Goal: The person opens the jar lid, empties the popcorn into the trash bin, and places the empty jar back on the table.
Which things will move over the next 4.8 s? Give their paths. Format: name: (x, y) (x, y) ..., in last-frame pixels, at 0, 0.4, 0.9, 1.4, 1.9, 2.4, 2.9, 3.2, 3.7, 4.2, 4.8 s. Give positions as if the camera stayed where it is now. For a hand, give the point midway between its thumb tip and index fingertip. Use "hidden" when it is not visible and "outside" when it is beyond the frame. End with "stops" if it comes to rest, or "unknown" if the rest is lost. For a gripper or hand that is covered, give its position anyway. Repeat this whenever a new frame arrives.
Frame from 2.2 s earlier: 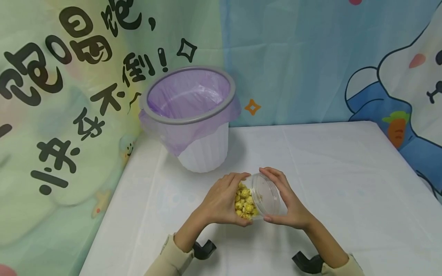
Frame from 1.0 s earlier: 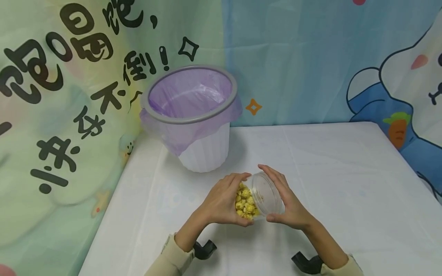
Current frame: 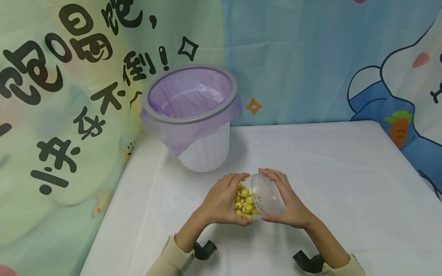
translucent round jar lid: (267, 195) (267, 197) (267, 195) (269, 196) (291, 184) (310, 171) (313, 178) (313, 180) stops
right hand: (272, 190) (274, 190) (271, 190) (275, 191) (294, 178) (313, 165) (318, 172) (320, 174) (320, 176) unknown

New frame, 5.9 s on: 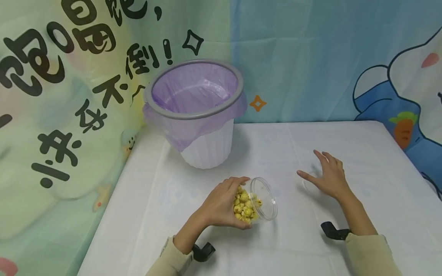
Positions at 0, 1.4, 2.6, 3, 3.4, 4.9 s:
clear plastic jar: (252, 202) (252, 211) (231, 162) (218, 124) (191, 81) (182, 81)
yellow popcorn: (246, 205) (246, 213) (224, 165) (209, 129) (184, 88) (185, 87)
left hand: (263, 197) (263, 205) (244, 161) (229, 127) (205, 86) (201, 85)
right hand: (315, 160) (249, 87) stops

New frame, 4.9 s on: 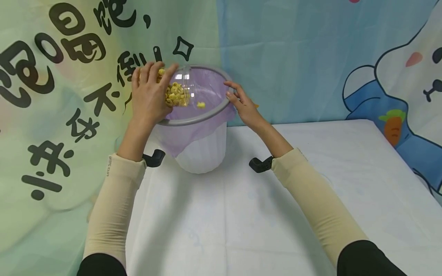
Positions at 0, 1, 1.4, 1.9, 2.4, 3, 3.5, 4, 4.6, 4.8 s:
clear plastic jar: (173, 87) (170, 87) (169, 86) (172, 82) (176, 81) (172, 83) (187, 90) (184, 73) (221, 143) (228, 165)
yellow popcorn: (175, 93) (177, 92) (177, 91) (184, 97) hidden hidden hidden hidden hidden hidden
left hand: (192, 90) (190, 84) (191, 84) (200, 82) (203, 83) (196, 88) (197, 92) (198, 81) (232, 141) (238, 163)

